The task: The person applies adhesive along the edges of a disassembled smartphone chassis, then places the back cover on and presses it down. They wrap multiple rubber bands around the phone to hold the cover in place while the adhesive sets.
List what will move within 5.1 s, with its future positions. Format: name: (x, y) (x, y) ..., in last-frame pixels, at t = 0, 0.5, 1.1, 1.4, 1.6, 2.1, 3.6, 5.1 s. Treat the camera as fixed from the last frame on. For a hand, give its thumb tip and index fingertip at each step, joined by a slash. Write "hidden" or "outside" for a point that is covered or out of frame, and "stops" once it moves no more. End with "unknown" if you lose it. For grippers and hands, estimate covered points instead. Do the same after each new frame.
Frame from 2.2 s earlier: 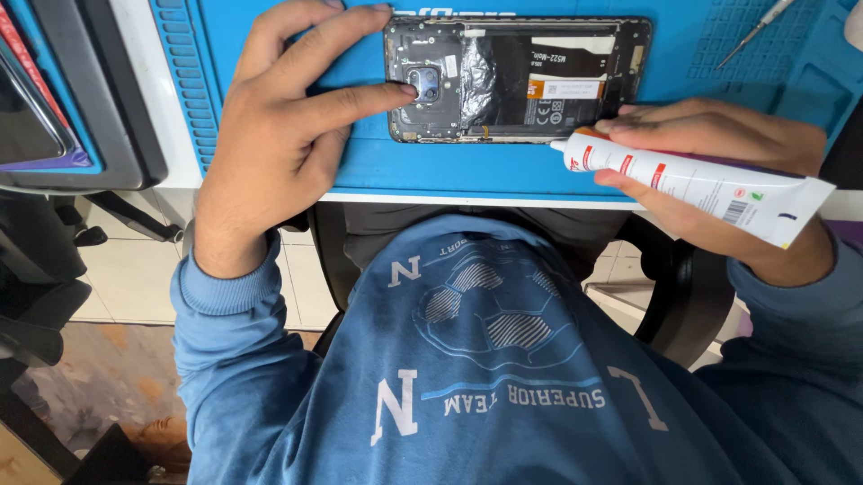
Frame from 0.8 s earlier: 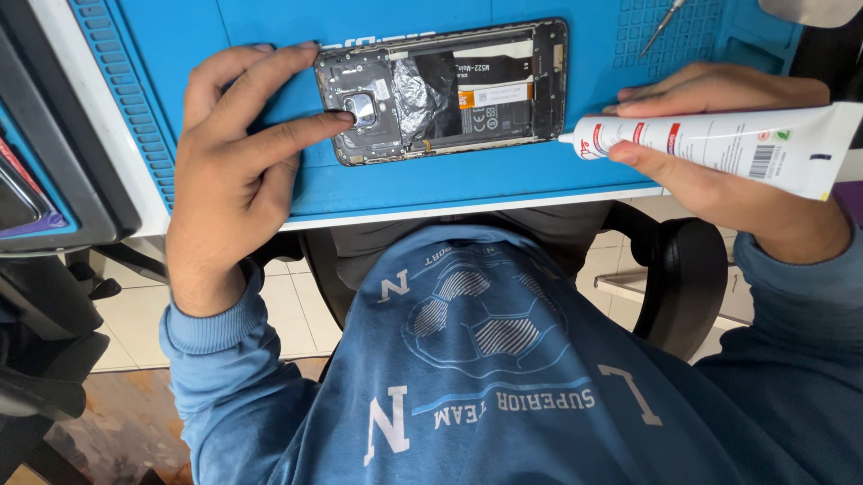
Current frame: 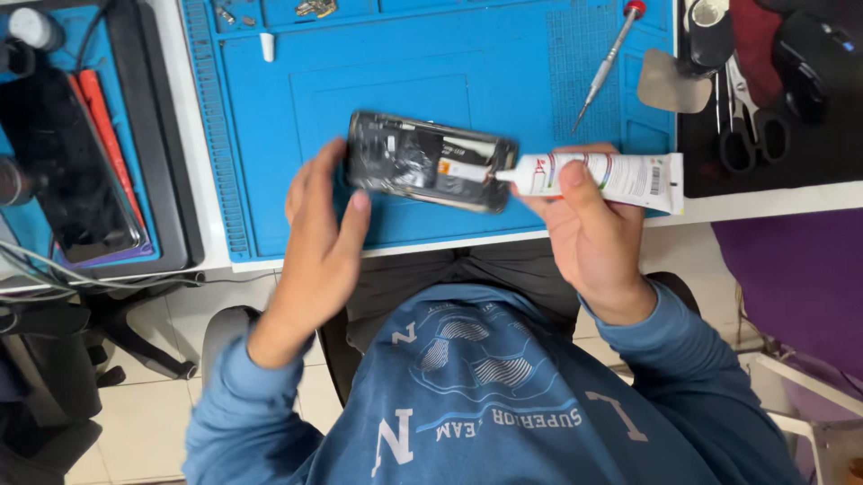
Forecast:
black smartphone with open back: (431, 162) (411, 199) (388, 172) stops
white adhesive tube: (593, 178) (621, 190) (503, 211) (506, 216) (508, 218) (520, 209) (555, 187) (478, 213)
left hand: (363, 193)/(334, 138) (445, 218)/(457, 178) (379, 292)/(382, 277) (288, 220)/(307, 193) (295, 219)/(315, 190) (302, 219)/(321, 192) (294, 218)/(313, 190) (280, 192)/(282, 198)
right hand: (570, 175)/(561, 169) (648, 180)/(605, 182) (458, 229)/(458, 202) (455, 235)/(457, 207) (457, 237)/(457, 209) (466, 227)/(470, 202) (512, 197)/(518, 172) (430, 222)/(435, 195)

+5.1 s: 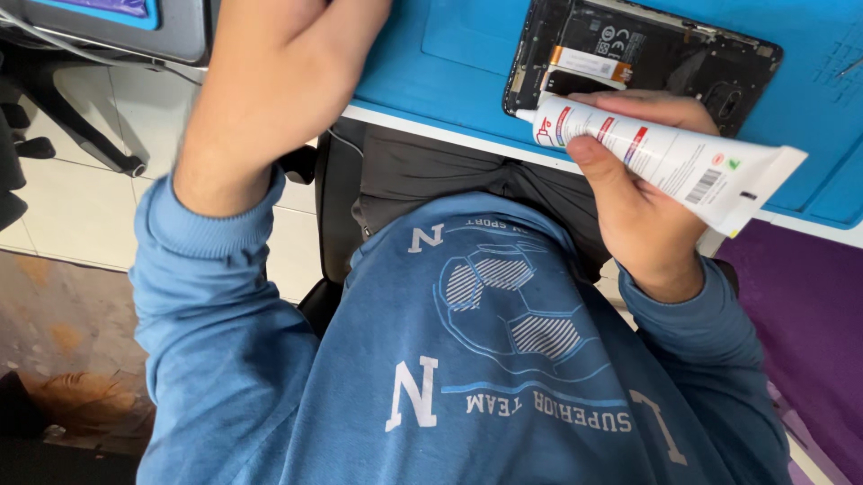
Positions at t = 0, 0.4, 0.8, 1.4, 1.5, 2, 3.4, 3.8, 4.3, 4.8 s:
white adhesive tube: (661, 159) (654, 169) (676, 162) (716, 172) (721, 174) (749, 186) (777, 216) (779, 222) (787, 229) (809, 237)
left hand: outside/(365, 5) (392, 45)/(447, 29) (406, 59)/(472, 35) (409, 53)/(477, 34) (410, 52)/(478, 36) (415, 45)/(474, 26) (382, 44)/(436, 29) (370, 40)/(419, 32) (419, 29)/outside (549, 143)/(632, 113)
right hand: (573, 139)/(607, 103) (568, 143)/(607, 113) (586, 136)/(628, 109) (617, 136)/(663, 109) (622, 138)/(668, 112) (648, 143)/(698, 121) (686, 164)/(737, 148) (692, 179)/(748, 157) (704, 187)/(752, 165) (716, 194)/(759, 170)

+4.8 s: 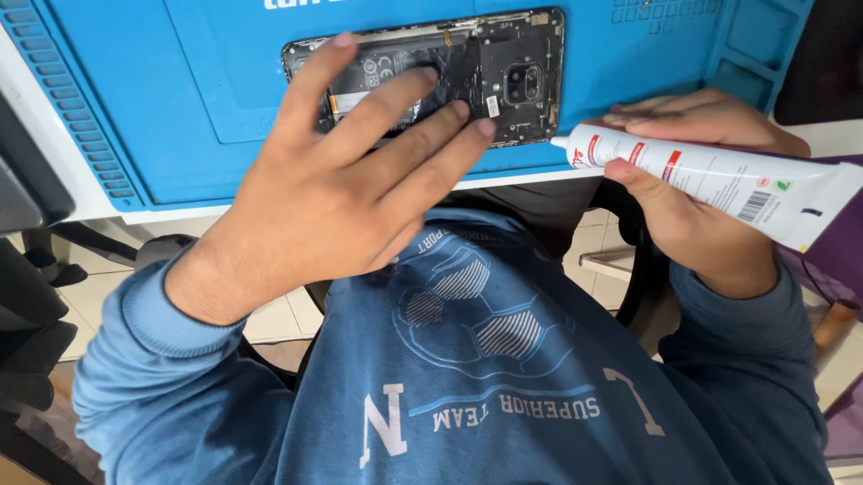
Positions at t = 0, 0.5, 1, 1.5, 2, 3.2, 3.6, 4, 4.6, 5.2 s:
black smartphone with open back: (438, 78) (432, 87) (427, 81) (436, 99) (446, 118) stops
white adhesive tube: (708, 178) (741, 132) (709, 110) (791, 90) (609, 170) (620, 193) (635, 185) (652, 181) (656, 174) (480, 321)
left hand: (409, 175)/(466, 126) (340, 160)/(339, 97) (344, 121)/(284, 32) unknown
right hand: (608, 159)/(637, 124) (658, 126)/(686, 97) (712, 120)/(675, 108) (794, 110)/(736, 103) (520, 173)/(539, 147) (525, 188)/(546, 167) (549, 177)/(576, 151) (564, 169)/(587, 145) (573, 163)/(590, 139) (470, 289)/(480, 302)

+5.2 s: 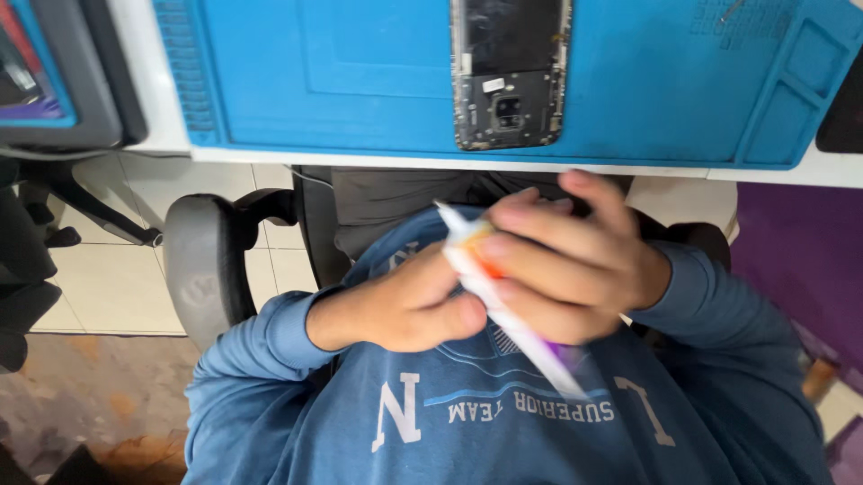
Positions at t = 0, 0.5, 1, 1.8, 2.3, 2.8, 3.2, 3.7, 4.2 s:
white adhesive tube: (510, 299) (249, 142) (249, 213) (464, 263) (452, 237) (467, 284) (477, 297) stops
small white tube cap with pin: hidden hidden hidden (498, 284) (484, 273) (533, 207) (535, 224) (530, 228) (535, 234)
left hand: (473, 305)/(503, 203) (299, 133)/(301, 38) (328, 190)/(313, 86) (443, 237)/(470, 203) (445, 213)/(456, 182) (456, 227)/(488, 214) (479, 260)/(501, 238) (483, 263)/(506, 244) (487, 260)/(490, 228)

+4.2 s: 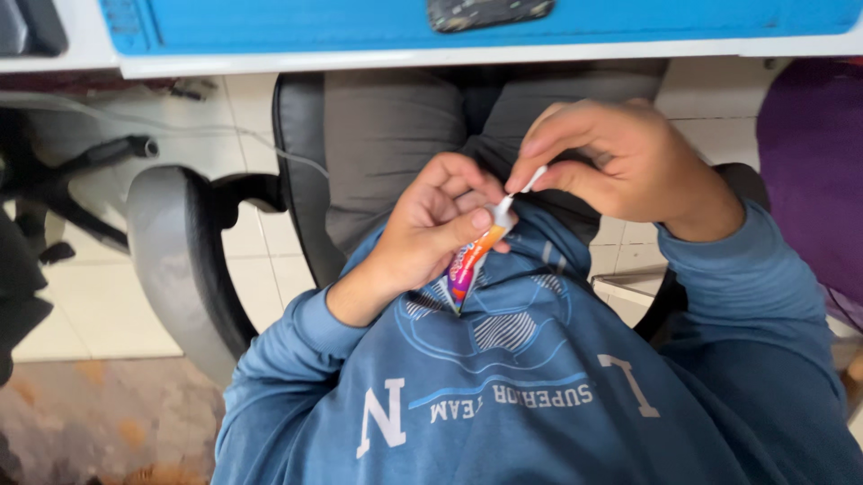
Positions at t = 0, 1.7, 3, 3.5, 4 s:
white adhesive tube: (476, 256) outside stops
left hand: (482, 217)/(484, 183) outside (514, 203)/(561, 141) outside (481, 14)/outside
right hand: (541, 180)/(530, 147) outside (585, 98)/(571, 97) outside outside

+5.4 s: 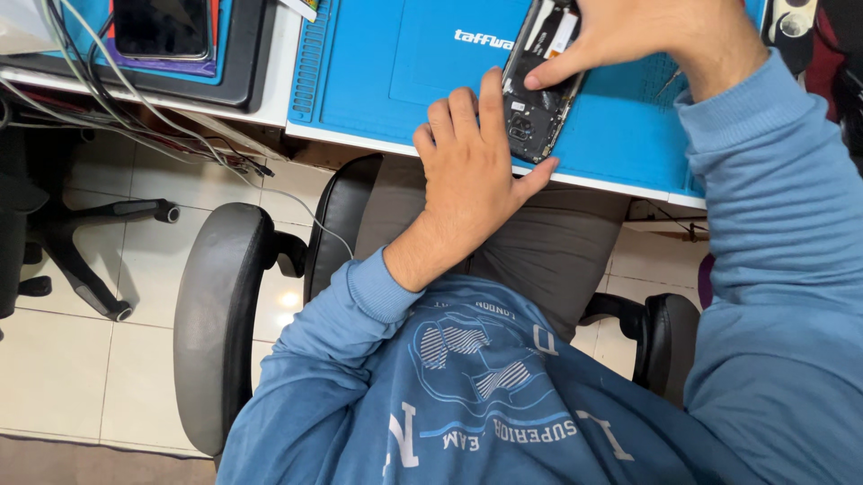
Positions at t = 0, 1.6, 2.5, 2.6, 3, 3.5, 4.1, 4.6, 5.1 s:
black smartphone with open back: (546, 78) (679, 106) (681, 134) (695, 119) (757, 84) (757, 63) (711, 111) (692, 115) (682, 97)
white charging cable: (303, 209) (303, 209) (303, 209) (303, 209) (291, 203) (458, 202) (338, 240) (495, 205) (546, 176)
left hand: (548, 165)/(487, 69) (427, 157)/(395, 162) (392, 183)/(379, 174) (372, 219)/(387, 205) (346, 246)/(352, 233) (441, 213)/(445, 197) (431, 303)/(438, 285) (475, 209)/(498, 195) (529, 176)/(559, 165)

